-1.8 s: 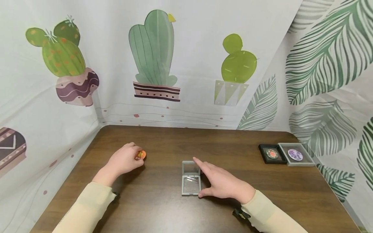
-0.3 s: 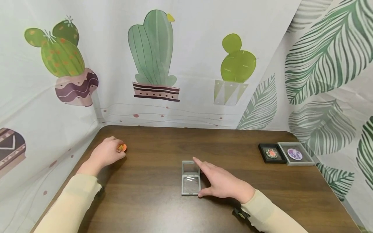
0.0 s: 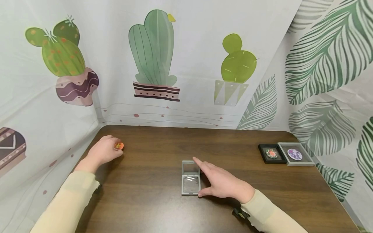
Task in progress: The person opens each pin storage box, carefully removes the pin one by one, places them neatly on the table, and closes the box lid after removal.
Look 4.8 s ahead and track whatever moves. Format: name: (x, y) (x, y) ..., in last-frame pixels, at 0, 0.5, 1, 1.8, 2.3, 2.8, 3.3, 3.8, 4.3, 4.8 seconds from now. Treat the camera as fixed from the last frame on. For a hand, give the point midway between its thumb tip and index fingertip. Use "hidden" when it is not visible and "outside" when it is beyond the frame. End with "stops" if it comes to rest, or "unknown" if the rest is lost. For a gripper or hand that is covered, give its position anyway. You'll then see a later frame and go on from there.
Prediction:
round orange pin: (119, 146) (115, 147) (111, 145) (108, 146) stops
left hand: (117, 147) (113, 146) (110, 145) (106, 145) stops

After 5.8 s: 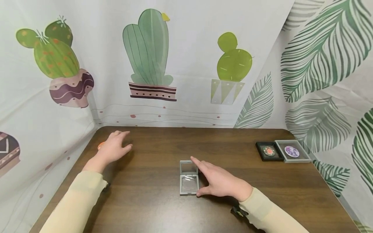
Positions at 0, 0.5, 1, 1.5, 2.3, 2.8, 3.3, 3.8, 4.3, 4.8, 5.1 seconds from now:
left hand: (127, 138) (142, 142) (152, 148) (162, 155) (170, 166) (176, 172) (176, 174) stops

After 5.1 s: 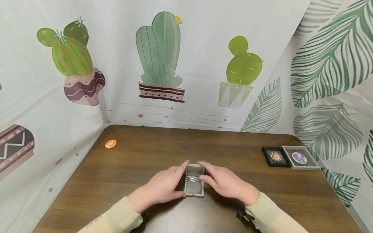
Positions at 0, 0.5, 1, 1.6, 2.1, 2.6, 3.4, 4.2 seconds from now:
left hand: (183, 176) (183, 177) (183, 179) (183, 181) (183, 181) (184, 182) (185, 182) (187, 183)
right hand: (196, 169) (197, 169) (195, 174) (195, 178) (195, 180) (195, 183) stops

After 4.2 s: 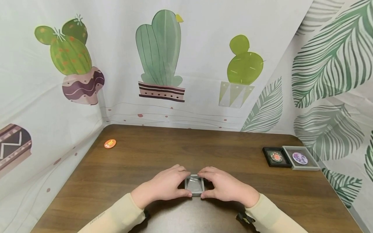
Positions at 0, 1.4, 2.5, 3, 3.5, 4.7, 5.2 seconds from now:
right hand: (195, 184) (195, 185) (195, 184) (202, 172) (216, 154) (252, 142) (259, 142)

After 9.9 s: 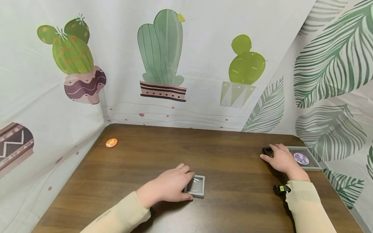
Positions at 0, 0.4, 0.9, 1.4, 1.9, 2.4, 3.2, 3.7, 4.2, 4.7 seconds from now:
small gray hinged pin box: (195, 186) (197, 186) (194, 183) (179, 169) (164, 158) (149, 151) (134, 145) (130, 143) (128, 142) (127, 142)
left hand: (189, 185) (191, 183) (187, 181) (174, 167) (159, 157) (144, 150) (129, 144) (125, 142) (123, 142) (121, 141)

